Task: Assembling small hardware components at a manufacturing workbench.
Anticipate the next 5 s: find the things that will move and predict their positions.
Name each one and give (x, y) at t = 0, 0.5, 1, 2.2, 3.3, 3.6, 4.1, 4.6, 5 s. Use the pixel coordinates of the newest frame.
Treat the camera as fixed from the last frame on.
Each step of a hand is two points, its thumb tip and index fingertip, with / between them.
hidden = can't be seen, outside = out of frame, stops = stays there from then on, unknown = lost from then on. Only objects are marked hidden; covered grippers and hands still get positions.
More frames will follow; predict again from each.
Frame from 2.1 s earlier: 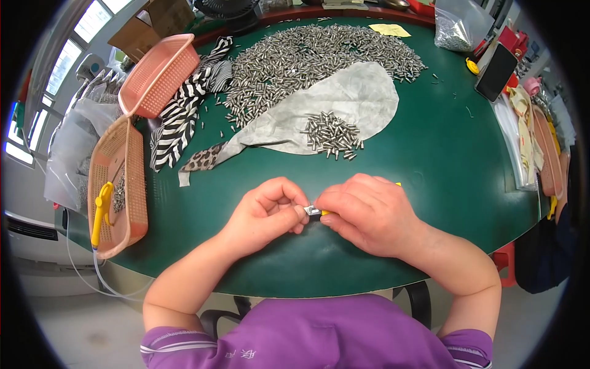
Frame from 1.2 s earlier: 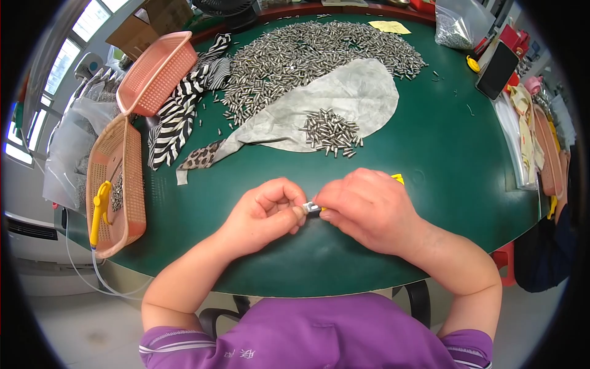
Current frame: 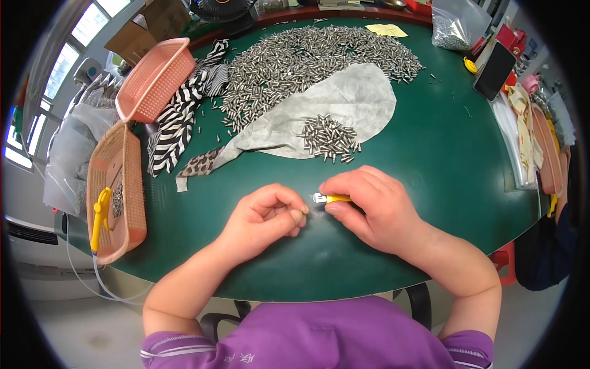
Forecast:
yellow utility knife: (347, 198) (350, 205) (351, 193) hidden (339, 192) (348, 176) (335, 214) (331, 215) (329, 215)
small metal cylinder: (303, 214) (306, 220) (314, 230) (316, 248) (311, 239) (309, 237) (304, 214) (302, 210) (300, 209)
left hand: (296, 216)/(302, 213) (303, 226)/(311, 177) (306, 235)/(313, 175) (310, 253)/(313, 172) unknown
right hand: (329, 211)/(329, 191) (328, 215)/(317, 186) (337, 199)/(325, 170) (337, 190)/(324, 168) (336, 197)/(323, 173) (344, 181)/(334, 161) (331, 215)/(321, 202) (327, 218)/(314, 203) (327, 218)/(312, 203)

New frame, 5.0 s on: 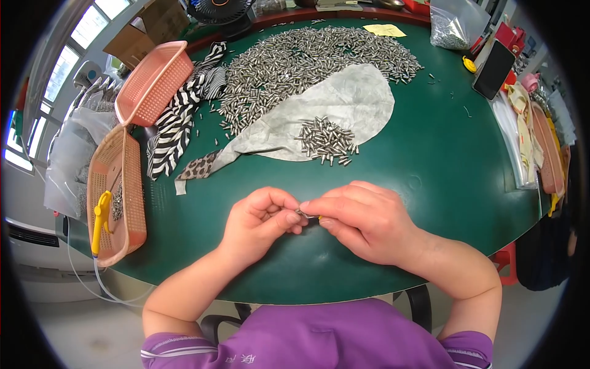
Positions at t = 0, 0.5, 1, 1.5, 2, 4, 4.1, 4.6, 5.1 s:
yellow utility knife: (326, 219) (328, 217) (354, 206) (328, 216) (327, 211) (326, 220) stops

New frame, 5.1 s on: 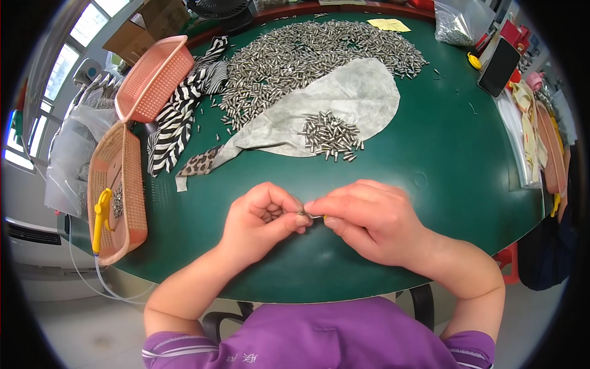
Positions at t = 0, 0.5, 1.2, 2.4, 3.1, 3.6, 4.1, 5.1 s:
yellow utility knife: (330, 218) (361, 199) (327, 218) (335, 205) (365, 191) (361, 199) (373, 170) (383, 151)
small metal cylinder: (302, 212) (305, 215) (303, 213) (304, 214) (307, 218) (302, 195) hidden hidden
left hand: (300, 216)/(292, 210) (302, 220)/(296, 213) (302, 218)/(294, 211) (301, 220)/(293, 211) (303, 222)/(296, 215) (296, 198)/(294, 194) (104, 194)/(97, 186) (290, 148)/(287, 144)
right hand: (332, 218)/(317, 206) (335, 219)/(315, 206) (330, 223)/(317, 208) (338, 210)/(324, 193) (338, 208)/(318, 193) (342, 206)/(352, 195) (360, 171)/(352, 157) (353, 154)/(355, 121)

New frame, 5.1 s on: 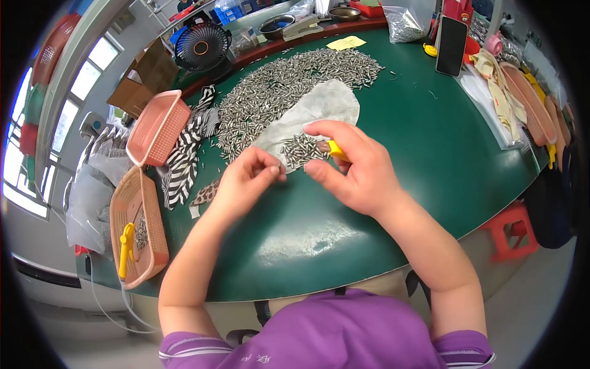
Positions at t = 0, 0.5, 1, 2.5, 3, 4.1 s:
yellow utility knife: (339, 151) (313, 196) (305, 203) (298, 203) (320, 190) (299, 201)
small metal cylinder: (281, 170) (281, 202) stops
left hand: (277, 168)/(274, 165) (276, 206)/(278, 197) (277, 204)/(279, 202) (271, 201)/(280, 202) stops
right hand: (315, 159)/(313, 134) (301, 202)/(289, 191) (306, 207)/(288, 196) (302, 207)/(279, 194) (308, 208)/(284, 197) (302, 205)/(283, 192)

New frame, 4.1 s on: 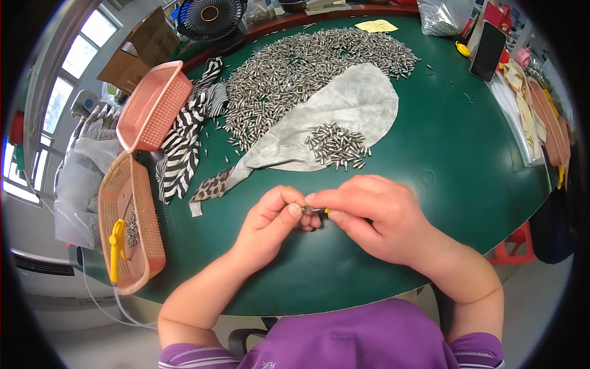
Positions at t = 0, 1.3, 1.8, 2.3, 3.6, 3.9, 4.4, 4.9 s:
yellow utility knife: (334, 211) (351, 216) (369, 193) (367, 207) (326, 225) (324, 233) (326, 233) (356, 211)
small metal cylinder: hidden hidden hidden hidden (292, 223) (296, 229) (299, 230) (304, 235)
left hand: (296, 205)/(304, 212) (298, 204)/(304, 200) (221, 193)/(218, 186) (229, 173)/(231, 166) (291, 228)/(291, 219) (297, 235)/(292, 225) (299, 236)/(297, 227) (303, 240)/(304, 234)
right hand: (335, 215)/(317, 199) (348, 212)/(320, 191) (352, 198)/(358, 190) (346, 220)/(346, 212) (323, 234)/(312, 216) (322, 239)/(308, 224) (325, 238)/(310, 224) (335, 234)/(312, 222)

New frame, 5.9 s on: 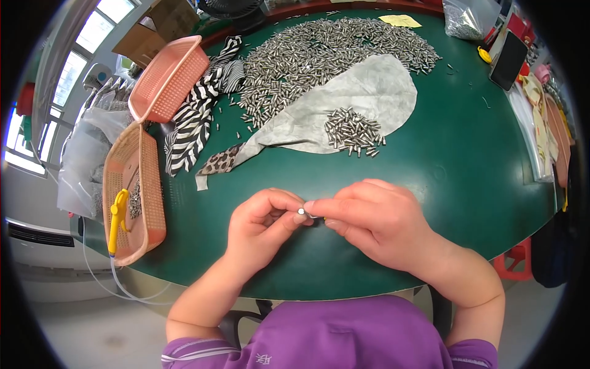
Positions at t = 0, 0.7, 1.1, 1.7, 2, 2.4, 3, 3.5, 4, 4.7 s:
yellow utility knife: (327, 219) (325, 220) (367, 192) (326, 222) (326, 221) (322, 218) (320, 222) (325, 222) (326, 220) (328, 218)
right hand: (332, 223)/(316, 207) (331, 226)/(315, 209) (344, 209)/(326, 192) (327, 227)/(314, 210) (330, 227)/(313, 211) (332, 224)/(316, 206) (331, 230)/(315, 213) (328, 227)/(312, 211) (326, 227)/(312, 209) (331, 224)/(317, 207)

